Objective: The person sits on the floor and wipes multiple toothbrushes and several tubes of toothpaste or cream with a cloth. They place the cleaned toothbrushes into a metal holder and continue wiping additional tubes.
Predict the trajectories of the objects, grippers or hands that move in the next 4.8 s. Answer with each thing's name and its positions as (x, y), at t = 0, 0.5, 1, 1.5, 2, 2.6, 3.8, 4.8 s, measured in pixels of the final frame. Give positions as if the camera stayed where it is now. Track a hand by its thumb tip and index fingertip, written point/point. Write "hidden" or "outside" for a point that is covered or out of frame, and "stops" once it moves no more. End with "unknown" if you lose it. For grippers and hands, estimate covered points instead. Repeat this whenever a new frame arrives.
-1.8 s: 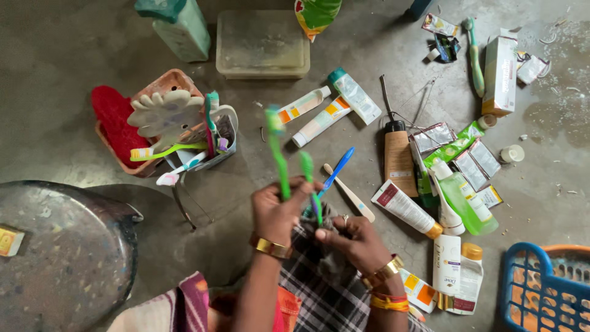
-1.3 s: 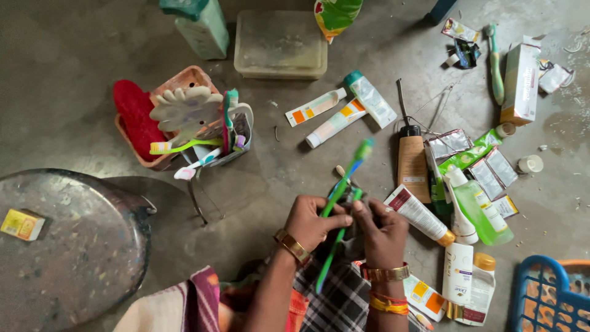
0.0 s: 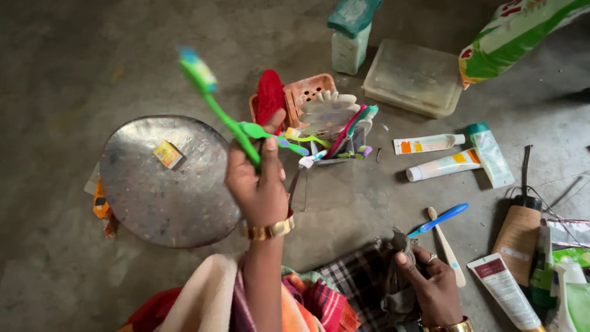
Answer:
green toothbrush with blue-tipped bristles: (224, 114) (239, 126) (297, 123) (270, 121) (266, 153) (305, 138) (309, 132) (323, 132)
green toothbrush with purple grip: (275, 139) (288, 145) (310, 151) (316, 149) stops
grey cloth: (398, 277) (397, 276) (396, 275) (395, 276) (398, 277) (394, 276) (395, 276) (463, 281)
left hand: (269, 135)/(263, 129) (282, 142)/(276, 141) (312, 146)/(297, 131) (282, 151)/(287, 127) (298, 140)/(291, 123) (305, 151)/(297, 125) (317, 159)/(317, 134) (420, 234)/(417, 231)
right hand: (400, 256)/(398, 246) (400, 255)/(397, 247) (398, 255)/(397, 246) (397, 256)/(395, 247) (399, 256)/(400, 249) (398, 257)/(395, 247) (395, 255)/(393, 248) (522, 281)/(509, 277)

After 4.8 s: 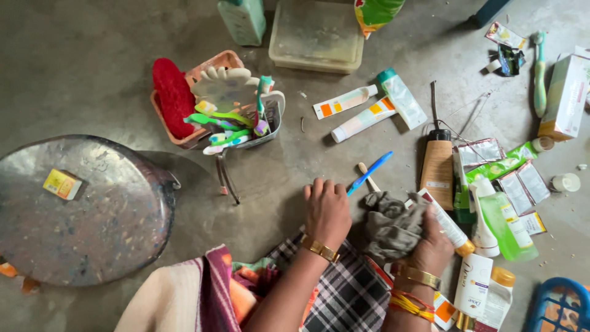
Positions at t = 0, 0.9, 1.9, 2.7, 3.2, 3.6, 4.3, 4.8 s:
blue toothbrush: (369, 173) (410, 217) (378, 198) (319, 204) (324, 199) (337, 191) (347, 226) (349, 182)
grey cloth: (392, 226) (375, 214) (366, 214) (357, 247) (342, 228) (344, 244) (362, 215) (344, 232)
left hand: (345, 195)/(341, 194) (371, 228)/(370, 223) (355, 192)/(364, 195) (272, 168)/(288, 181) (307, 168)/(317, 185) (327, 179)/(339, 181) (356, 202)/(361, 198) (339, 188)/(346, 180)
right hand: (434, 210)/(425, 209) (406, 201)/(401, 207) (374, 207)/(375, 189) (359, 241)/(353, 222) (345, 228)/(344, 200) (330, 236)/(331, 224) (371, 204)/(379, 197) (332, 221)/(340, 212)

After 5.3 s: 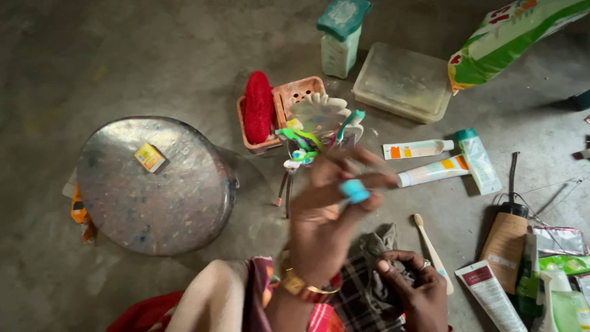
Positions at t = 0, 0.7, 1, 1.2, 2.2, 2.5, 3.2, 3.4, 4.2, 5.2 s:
blue toothbrush: (348, 191) (308, 157) (322, 159) (335, 156) stops
cream toothbrush: (433, 255) (433, 255) (433, 255) (433, 255) (430, 238) (418, 242) (406, 235) (401, 234) (421, 245) hidden
grey cloth: (383, 269) (383, 275) (380, 269) (380, 268) (435, 271) (434, 268) (390, 261) (396, 268) (405, 277) (452, 277)
left hand: (377, 206)/(374, 190) (320, 154)/(318, 134) (322, 165)/(324, 133) (320, 176)/(337, 146) (389, 194)/(367, 170) (411, 222)/(400, 214) (407, 213)/(404, 212) (397, 201)/(395, 202) (431, 233)/(439, 234) (427, 271)/(435, 268)
right hand: (382, 265)/(384, 260) (381, 264)/(382, 258) (379, 262)/(382, 257) (379, 262)/(381, 257) (430, 270)/(448, 263) (424, 267)/(436, 260) (406, 256)/(412, 240) (403, 263)/(407, 244) (411, 259)/(417, 252) (464, 256)/(499, 254)

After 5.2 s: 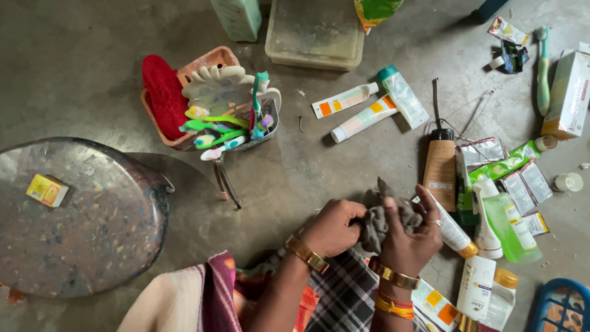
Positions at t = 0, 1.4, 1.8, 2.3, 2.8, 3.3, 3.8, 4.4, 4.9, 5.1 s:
cream toothbrush: hidden (363, 176) (347, 181) (349, 180) (352, 129) (247, 103) (243, 105) (239, 91) (238, 99) (237, 103)
grey cloth: (387, 219) (367, 200) (347, 225) (363, 223) stops
left hand: (361, 223)/(368, 218) (346, 194)/(355, 177) (343, 182)/(351, 179) (330, 187)/(337, 188) (261, 157)/(275, 157) (243, 149)/(260, 148) (239, 143)/(264, 143) (222, 146)/(252, 143) (223, 151)/(246, 144) (229, 158)/(247, 150)
right hand: (388, 199)/(416, 187) (357, 201)/(380, 180) (335, 223)/(337, 212) (360, 200)/(382, 177) (321, 146)/(339, 125) (200, 102)/(198, 97) (203, 101)/(209, 102) (204, 86)/(202, 80) (329, 194)/(334, 193) (350, 216)/(354, 212)

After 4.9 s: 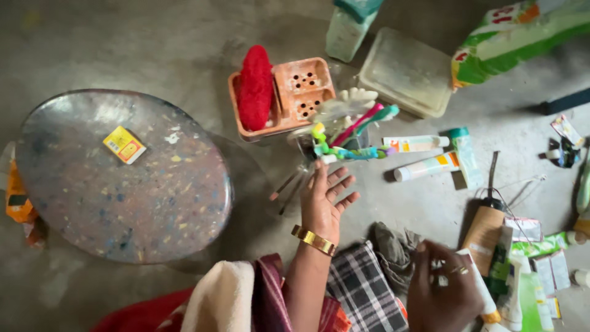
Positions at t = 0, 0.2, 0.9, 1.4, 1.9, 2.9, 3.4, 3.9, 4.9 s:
cream toothbrush: (347, 122) (344, 124) (331, 131) stops
white and maroon tube with gold cap: (481, 288) (481, 288) (481, 288) (482, 300) (404, 227) (417, 231) (428, 227) stops
U-shaped metal tongue cleaners: (512, 189) (512, 189) (512, 189) (512, 189) (512, 189) (504, 193) (492, 240) (472, 278) (449, 249)
left hand: (318, 165)/(330, 163) (317, 172)/(326, 168) (414, 226)/(402, 215) (437, 252)/(428, 240) (404, 249)/(403, 221) (401, 229)/(393, 211) (420, 232)/(441, 191) (427, 252)/(432, 249) (426, 260)/(430, 250)
right hand: (422, 244)/(428, 245) (421, 267)/(426, 264) (427, 266)/(434, 271) (470, 302)/(491, 306) (455, 280)/(469, 278) (490, 203)/(498, 205) (466, 267)/(464, 269) (481, 274)/(466, 266) (452, 263)/(473, 242)

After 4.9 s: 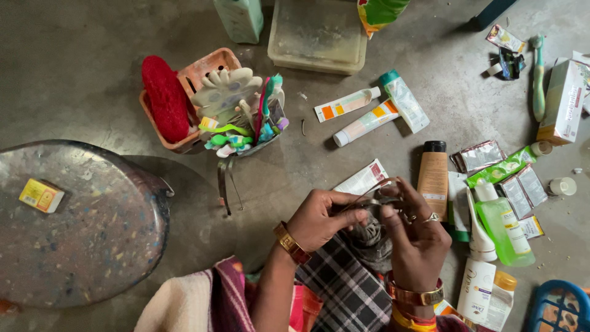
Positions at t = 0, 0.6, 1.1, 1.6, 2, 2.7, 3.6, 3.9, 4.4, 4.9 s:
grey cloth: (371, 238) (371, 238) (371, 238) (371, 238) (357, 227) (344, 225) (384, 228) (383, 222) (418, 244) (450, 230)
U-shaped metal tongue cleaners: (373, 197) (363, 191) (332, 171) (335, 183) (318, 180) (328, 188) (361, 217) (363, 217) (353, 206) (356, 194)
left hand: (365, 213)/(372, 202) (351, 205)/(360, 199) (340, 182)/(346, 172) (342, 180)/(352, 176) (330, 178)/(337, 170) (342, 183)/(351, 179) (355, 224)/(365, 231) (355, 227)/(365, 236) (334, 214)/(345, 222) (327, 205)/(338, 211)
right hand: (387, 209)/(402, 181) (387, 201)/(412, 176) (333, 205)/(356, 174) (354, 196)/(358, 188) (370, 228)/(377, 210) (346, 239)/(340, 227) (371, 234)/(363, 216) (369, 231)/(366, 210) (424, 241)/(420, 225) (456, 228)/(459, 211)

